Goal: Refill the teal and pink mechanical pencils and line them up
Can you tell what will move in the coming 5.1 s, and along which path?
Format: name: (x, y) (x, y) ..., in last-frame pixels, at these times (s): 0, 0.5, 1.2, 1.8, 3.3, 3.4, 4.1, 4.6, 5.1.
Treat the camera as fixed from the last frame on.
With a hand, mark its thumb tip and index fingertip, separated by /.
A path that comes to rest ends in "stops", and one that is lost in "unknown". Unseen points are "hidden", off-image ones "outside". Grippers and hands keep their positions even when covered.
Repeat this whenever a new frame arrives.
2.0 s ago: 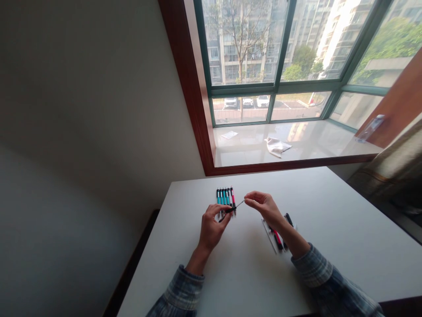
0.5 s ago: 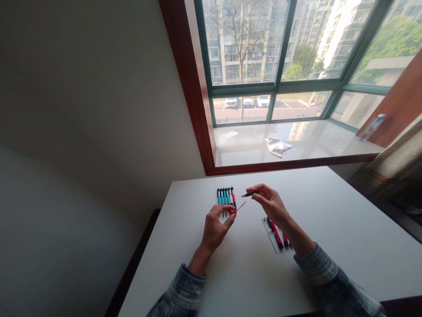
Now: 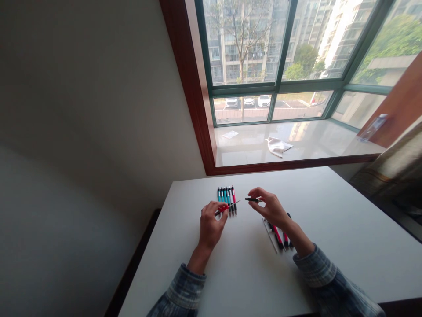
pink mechanical pencil: (223, 210) (225, 210) (232, 212) (230, 212) (231, 212) (231, 212) (232, 213) (232, 213) (232, 207)
black pencil grip section: (253, 200) (249, 202) (243, 209) (241, 208) (239, 210) (240, 211) (241, 211) (239, 212) (241, 206)
left hand: (226, 210)/(229, 208) (229, 211)/(231, 210) (236, 214)/(238, 213) (234, 213)/(235, 212) (236, 213)/(237, 213) (236, 213)/(238, 212) (237, 214)/(238, 214) (237, 214)/(239, 214) (217, 202)/(219, 193)
right hand: (250, 202)/(247, 196) (248, 205)/(245, 203) (239, 211)/(241, 211) (246, 209)/(244, 208) (243, 209)/(245, 212) (244, 207)/(248, 214) (244, 207)/(248, 215) (242, 210)/(246, 213) (244, 205)/(246, 207)

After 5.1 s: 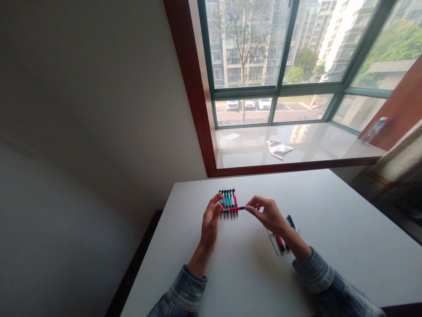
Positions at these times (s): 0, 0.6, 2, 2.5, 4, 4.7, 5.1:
pink mechanical pencil: (233, 209) (228, 214) (236, 202) stops
black pencil grip section: (242, 208) (235, 222) (237, 209) (240, 208) stops
left hand: (219, 203)/(221, 195) (219, 204)/(216, 200) (221, 207)/(222, 203) (222, 207)/(222, 204) (227, 207)/(227, 205) (248, 221)/(244, 216) (246, 221)/(245, 219)
right hand: (245, 207)/(247, 209) (235, 228)/(240, 226) (241, 216)/(236, 209) (264, 209)/(256, 201) (271, 231)/(263, 212) (267, 219)/(267, 215) (254, 216)/(252, 215)

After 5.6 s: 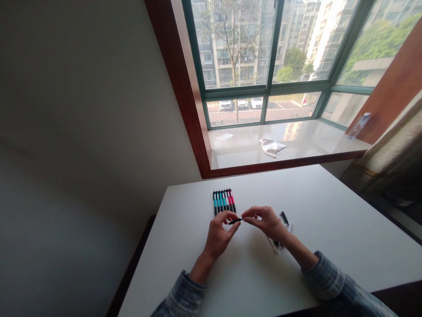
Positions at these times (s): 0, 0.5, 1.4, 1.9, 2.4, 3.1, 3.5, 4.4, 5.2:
pink mechanical pencil: hidden hidden hidden hidden hidden (276, 236) (251, 232) (238, 230) (236, 231)
black pencil grip section: (235, 221) (235, 221) (236, 222) (235, 220) (234, 213) (231, 211) (233, 211) (233, 213) (233, 215)
left hand: (240, 223)/(239, 220) (240, 222)/(239, 220) (243, 223)/(241, 222) (241, 222)/(237, 220) (236, 218)/(235, 214) (235, 216)/(232, 213) (237, 217)/(237, 214) (238, 222)/(238, 217) (239, 224)/(239, 221)
right hand: (243, 219)/(241, 218) (243, 222)/(242, 220) (244, 221)/(247, 228) (243, 224)/(245, 231) (240, 231)/(240, 230) (281, 246)/(262, 220) (257, 241)/(243, 215) (277, 251)/(276, 249) (255, 228)/(252, 226)

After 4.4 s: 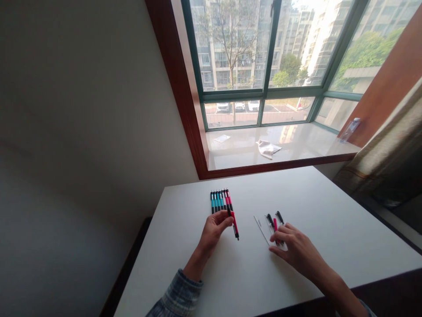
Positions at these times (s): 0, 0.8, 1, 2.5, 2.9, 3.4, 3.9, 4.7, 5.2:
pink mechanical pencil: (235, 225) (234, 226) (234, 227) (233, 223) (233, 225) (233, 224) (227, 217) (225, 219) (224, 220)
thin white refill tube: (262, 232) (261, 232) (252, 224) (249, 217) (240, 203) (236, 208) (238, 208) stops
right hand: (271, 247)/(271, 245) (250, 225)/(248, 223) (242, 215)/(240, 214) (253, 223)/(253, 223) (240, 205)/(239, 198) (231, 215)/(229, 209) (259, 220)/(254, 221) (247, 198)/(248, 197) (246, 203)/(245, 202)

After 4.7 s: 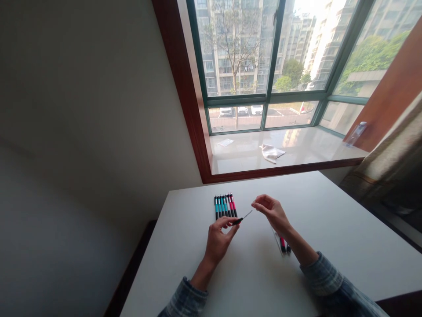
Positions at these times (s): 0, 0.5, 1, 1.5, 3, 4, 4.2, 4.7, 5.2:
black pencil grip section: (237, 221) (237, 221) (237, 221) (245, 217) (254, 210) (246, 220) stops
right hand: (254, 204)/(255, 203) (254, 210)/(252, 208) (251, 214)/(250, 213) (247, 219)/(247, 216) (254, 213)/(251, 210) (246, 221)/(243, 220) (246, 221)/(243, 220) (245, 222)/(245, 224) (248, 223)/(246, 220)

